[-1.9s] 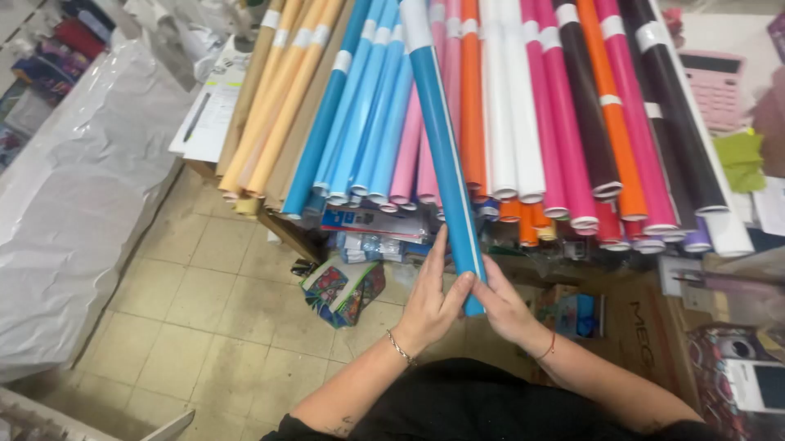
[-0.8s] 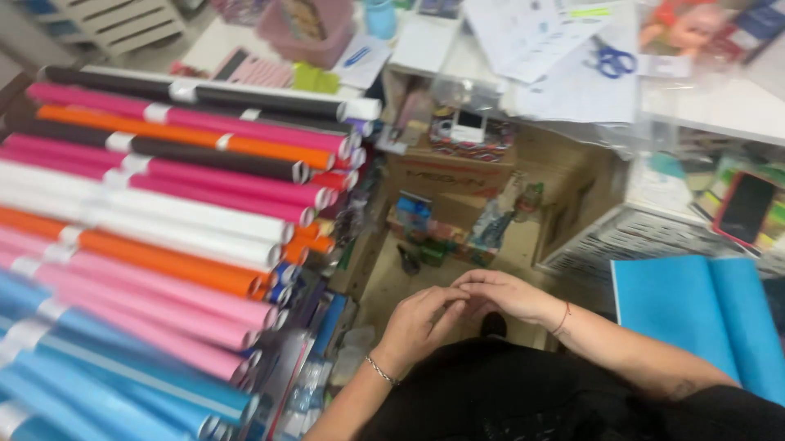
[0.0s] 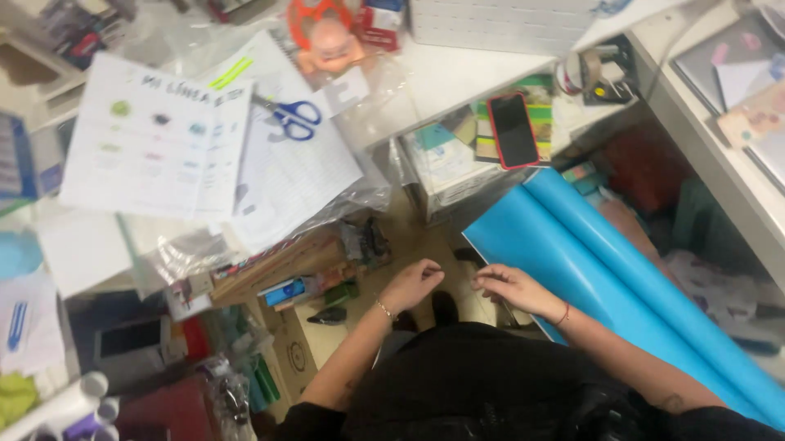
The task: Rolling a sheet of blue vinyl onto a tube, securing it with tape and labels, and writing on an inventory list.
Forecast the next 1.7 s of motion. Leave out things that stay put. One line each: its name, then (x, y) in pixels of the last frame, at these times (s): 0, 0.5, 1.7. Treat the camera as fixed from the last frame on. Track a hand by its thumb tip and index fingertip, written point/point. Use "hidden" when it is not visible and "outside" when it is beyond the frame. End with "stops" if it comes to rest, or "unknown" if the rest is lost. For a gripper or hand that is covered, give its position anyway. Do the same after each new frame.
blue vinyl sheet with white backing: (619, 288) (619, 288) (676, 326)
left hand: (442, 275)/(437, 269) (478, 252)/(472, 252) (476, 237)/(472, 238)
right hand: (481, 281)/(473, 280) (508, 319)/(516, 309) (582, 260)/(583, 265)

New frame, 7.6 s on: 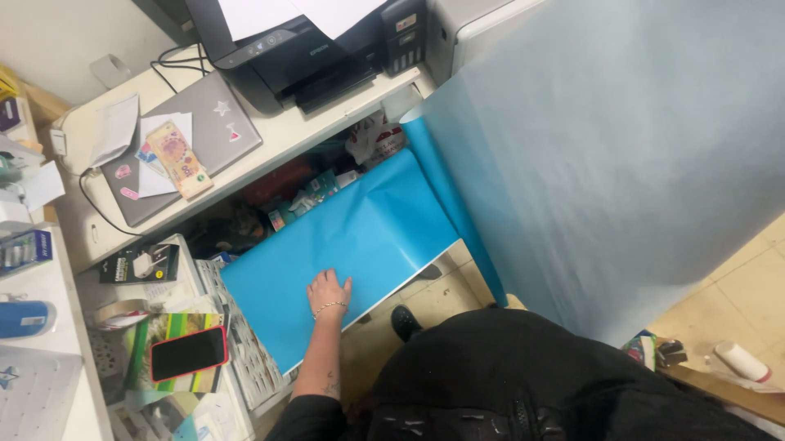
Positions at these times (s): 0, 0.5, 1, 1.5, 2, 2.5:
blue vinyl sheet with white backing: hidden hidden outside outside (693, 230) (680, 198)
left hand: (351, 277)/(331, 269) (473, 221)/(446, 195) (630, 155)/(645, 113) (710, 157)/(695, 157) (738, 104)/(726, 108) (684, 72)/(667, 41)

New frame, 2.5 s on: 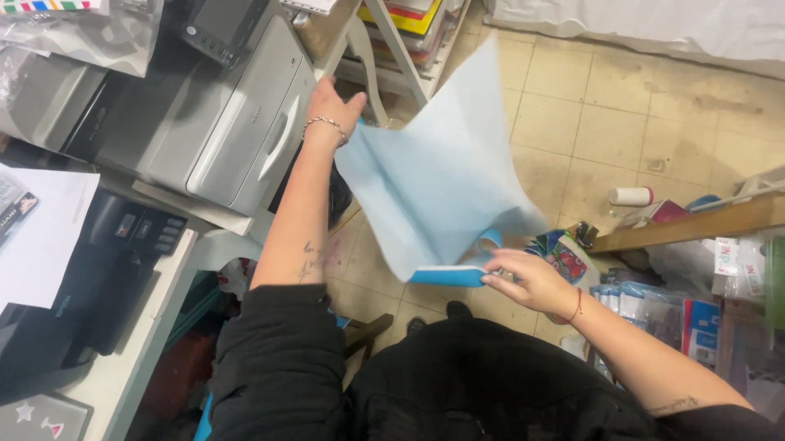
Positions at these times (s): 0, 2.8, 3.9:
blue vinyl sheet with white backing: (442, 184) (656, 321) (512, 206)
left hand: (368, 94)/(341, 77) (472, 316)/(484, 296) (371, 231)/(381, 213)
right hand: (484, 280)/(483, 271) (772, 357)/outside (664, 182)/(642, 173)

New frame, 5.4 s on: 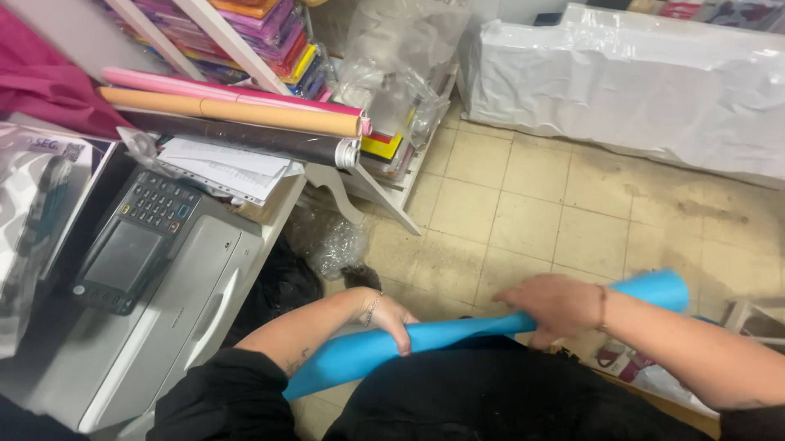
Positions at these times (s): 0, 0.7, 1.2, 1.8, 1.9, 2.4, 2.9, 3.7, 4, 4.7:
blue vinyl sheet with white backing: (472, 331) (479, 304) (473, 318) (462, 318) (460, 324) (465, 324) (470, 324) (470, 316) (453, 323) (459, 320)
left hand: (404, 357)/(424, 351) (263, 358)/(270, 339) (411, 364)/(422, 308) (407, 357)/(417, 349) (403, 364)/(416, 345) (381, 368)/(393, 351) (419, 366)/(428, 331) (415, 357)/(417, 318) (404, 364)/(418, 347) (409, 351)/(410, 318)
right hand: (537, 343)/(496, 299) (573, 307)/(546, 300) (566, 321)/(544, 323) (521, 323)/(495, 294) (520, 323)/(499, 302) (588, 325)/(556, 317) (543, 331)/(519, 325) (577, 311)/(554, 304) (570, 314)/(546, 298) (551, 331)/(518, 327)

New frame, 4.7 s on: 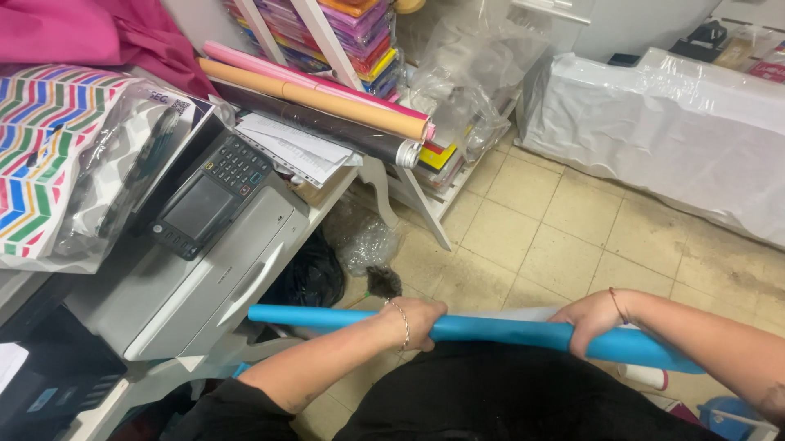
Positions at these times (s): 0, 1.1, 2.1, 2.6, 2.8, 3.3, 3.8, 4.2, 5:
blue vinyl sheet with white backing: (485, 330) (480, 329) (473, 322) (457, 322) (469, 320) (473, 325) (461, 326) stops
left hand: (428, 349)/(434, 319) (411, 354)/(415, 328) (405, 343)/(411, 319) (401, 355)/(406, 334) (404, 334)/(407, 317) (405, 354)/(411, 330) (419, 349)/(420, 325) (417, 351)/(418, 329) (422, 320)/(424, 309)
right hand: (578, 360)/(543, 349) (562, 349)/(538, 331) (547, 341)/(535, 321) (538, 325)/(530, 308) (546, 342)/(534, 325) (552, 346)/(546, 328) (552, 344)/(536, 322) (534, 324)/(530, 304) (549, 345)/(528, 337)

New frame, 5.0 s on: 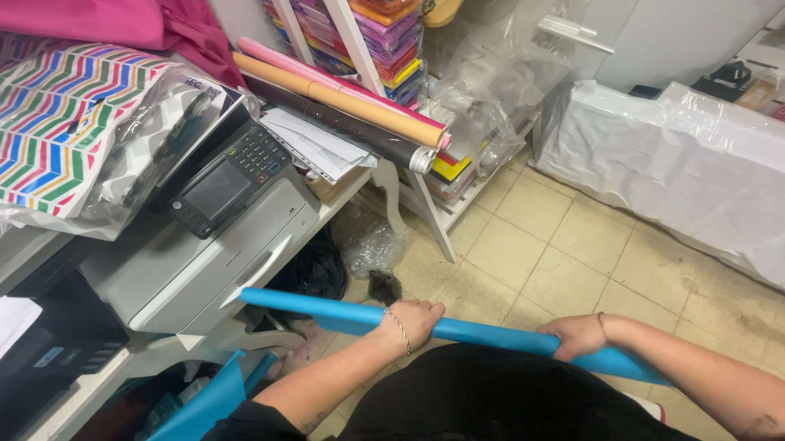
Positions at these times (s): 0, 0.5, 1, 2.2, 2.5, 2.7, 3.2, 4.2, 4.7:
blue vinyl sheet with white backing: (466, 332) (447, 334) (441, 334) (434, 323) (435, 319) (366, 307) (211, 354) outside outside
left hand: (429, 324)/(432, 314) (415, 356)/(424, 329) (415, 357)/(421, 332) (419, 338)/(421, 317) (429, 330)/(428, 314) (386, 309)/(381, 293) (171, 352)/(163, 355) outside outside
right hand: (557, 362)/(535, 353) (549, 360)/(528, 348) (552, 355)/(541, 335) (533, 336)/(527, 320) (512, 329)/(506, 311) (600, 257)/(604, 249) (459, 230)/(433, 244) outside/(1, 410) outside

